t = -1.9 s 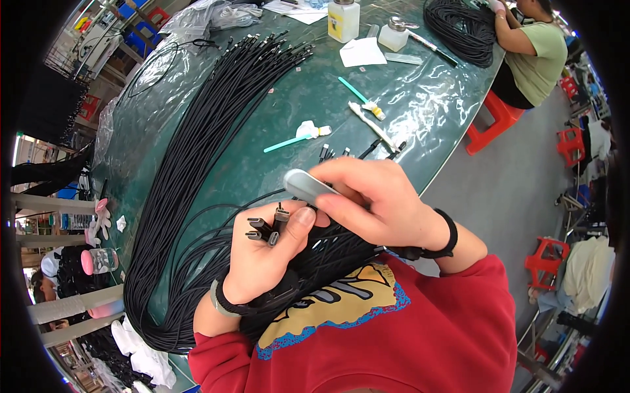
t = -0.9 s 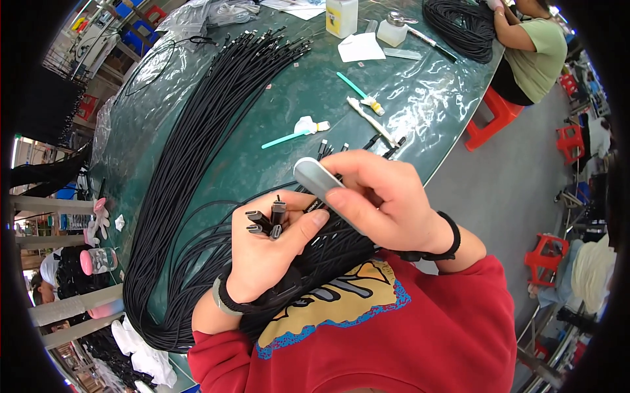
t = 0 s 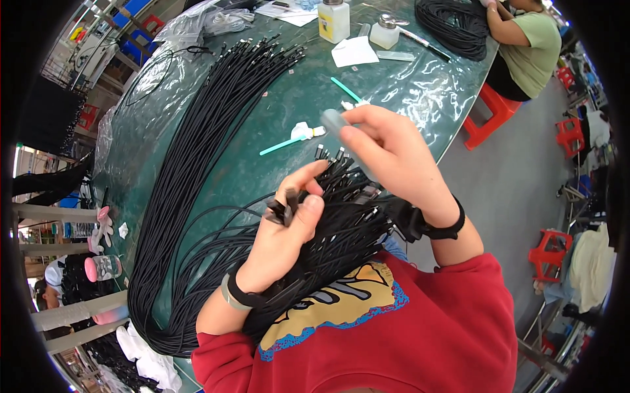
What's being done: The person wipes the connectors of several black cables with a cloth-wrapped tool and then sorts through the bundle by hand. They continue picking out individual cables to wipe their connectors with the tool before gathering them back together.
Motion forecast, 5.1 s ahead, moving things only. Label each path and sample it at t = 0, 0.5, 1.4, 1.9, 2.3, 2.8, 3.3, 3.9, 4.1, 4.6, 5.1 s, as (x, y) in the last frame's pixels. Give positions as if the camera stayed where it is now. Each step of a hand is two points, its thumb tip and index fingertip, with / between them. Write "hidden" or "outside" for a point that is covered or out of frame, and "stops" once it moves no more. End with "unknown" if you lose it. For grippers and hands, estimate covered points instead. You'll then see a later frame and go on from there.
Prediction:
grey flat nail file: (348, 140) (365, 174) (340, 206) (321, 191) (331, 154) (335, 199) (320, 174) (316, 178) (308, 184) (309, 170) (364, 163)
small bunch of black cables: (287, 210) (269, 200) (280, 229) (284, 234) (287, 234) (272, 219) (282, 227) (271, 209) (262, 207) (303, 227) (289, 198)
left hand: (320, 198)/(326, 182) (297, 192)/(320, 186) (319, 222)/(321, 213) (320, 225)/(321, 213) (321, 215)/(323, 206) (303, 202)/(313, 207) (316, 219)/(323, 217) (308, 203)/(321, 221) (301, 203)/(316, 220) (332, 215)/(335, 210) (306, 187)/(329, 181)
right hand: (345, 137)/(341, 131) (363, 165)/(351, 153) (340, 205)/(331, 186) (322, 188)/(315, 167) (327, 150)/(323, 134) (342, 197)/(333, 182) (315, 171)/(312, 158) (317, 171)/(309, 147) (315, 184)/(304, 159) (317, 164)/(313, 150) (362, 150)/(356, 144)

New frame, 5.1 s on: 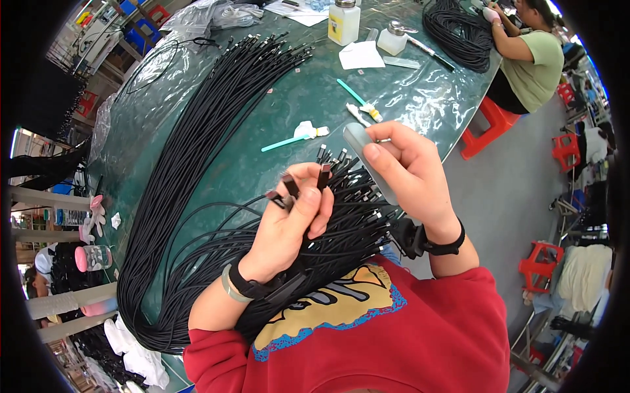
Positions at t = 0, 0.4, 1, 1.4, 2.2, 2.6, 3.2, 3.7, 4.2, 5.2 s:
grey flat nail file: (370, 163) (359, 191) (334, 162) (321, 147) (317, 156) (321, 167) (320, 155) (334, 188) (384, 180) (326, 179)
small bunch of black cables: (294, 195) (282, 208) (293, 219) (310, 234) (291, 233) (298, 244) (304, 248) (276, 223) (299, 198) (299, 237)
left hand: (312, 184)/(335, 180) (309, 192)/(329, 203) (325, 209)/(337, 222) (342, 217)/(348, 222) (335, 226)/(334, 214) (334, 229)/(331, 216) (332, 225)/(330, 214) (322, 212)/(322, 207) (326, 190)/(343, 182) (333, 219)/(337, 216)
right hand: (369, 151)/(363, 144) (360, 185)/(357, 167) (336, 157)/(335, 148) (323, 148)/(322, 137) (321, 149)/(318, 140) (321, 154)/(319, 145) (321, 146)/(326, 145) (337, 190)/(332, 169) (383, 177)/(379, 156) (332, 180)/(328, 167)

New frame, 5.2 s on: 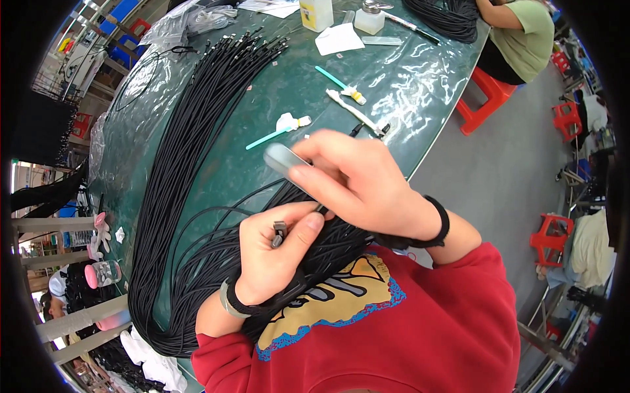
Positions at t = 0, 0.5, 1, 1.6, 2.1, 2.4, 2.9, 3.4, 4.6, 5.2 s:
grey flat nail file: (297, 173) (305, 142) hidden hidden (398, 95) stops
small bunch of black cables: (281, 234) (294, 231) (284, 192) (267, 183) (271, 180) (274, 179) (277, 180) (280, 178) (268, 224) (262, 228)
teal tool with bulky white cloth wrap: (279, 132) (279, 132) (279, 132) (305, 72) (376, 28) (351, 72) (294, 103) stops
teal tool with yellow-banded cloth tip: (341, 84) (341, 84) (341, 84) (341, 84) (341, 84) (341, 84) (344, 79) outside (309, 99) (324, 124)
left hand: (313, 212)/(320, 209) (322, 213)/(331, 209) (297, 176)/(317, 182) (274, 165)/(295, 167) (278, 164)/(297, 165) (279, 164)/(296, 164) (281, 165)/(298, 166) (285, 164)/(302, 166) (291, 204)/(311, 196) (287, 207)/(309, 197)
right hand: (306, 173)/(301, 159) (306, 133)/(309, 125) (341, 99)/(339, 91) (310, 97)/(306, 97) (391, 41)/(376, 38) (356, 79)/(351, 78) (353, 95)/(356, 85) outside (315, 154)/(310, 140) (318, 174)/(315, 159)

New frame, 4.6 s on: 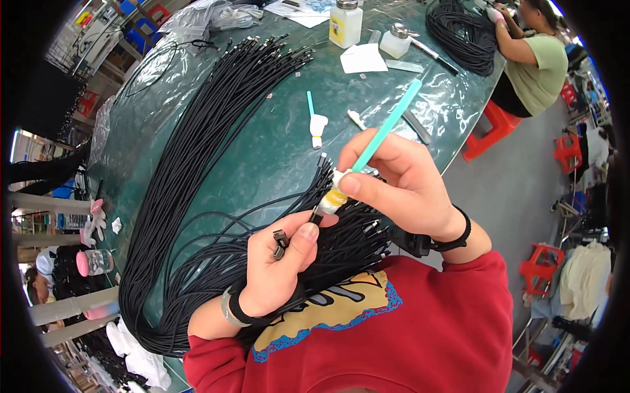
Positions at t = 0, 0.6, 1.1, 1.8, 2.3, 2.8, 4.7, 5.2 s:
small bunch of black cables: (285, 243) (280, 247) (278, 245) (280, 245) (281, 246) (282, 242) (267, 243) (268, 245)
teal tool with yellow-banded cloth tip: (372, 147) (389, 185) (385, 182) (381, 178) (374, 168) (377, 173) (396, 198) (400, 202)
left hand: (311, 226)/(328, 219) (308, 230)/(328, 220) (306, 229)/(326, 220) (309, 230)/(327, 220) (310, 229)/(327, 219) (310, 228)/(327, 220) (315, 237)/(315, 219) (316, 237)/(313, 218)
right hand: (345, 184)/(342, 170) (346, 204)/(347, 190) (345, 208)/(344, 193) (347, 195)/(347, 182) (339, 197)/(341, 185) (342, 196)/(341, 185) (350, 209)/(350, 198) (348, 206)/(348, 195)

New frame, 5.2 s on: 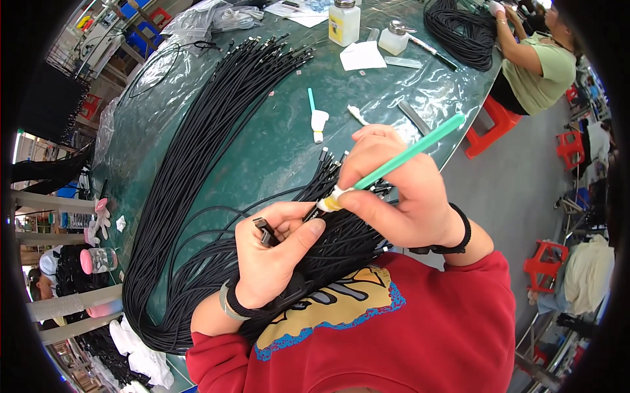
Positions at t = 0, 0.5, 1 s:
teal tool with yellow-banded cloth tip: (392, 164) (383, 148) (393, 160)
right hand: (348, 191)/(347, 180) (350, 177)/(349, 165) (350, 194)/(348, 180)

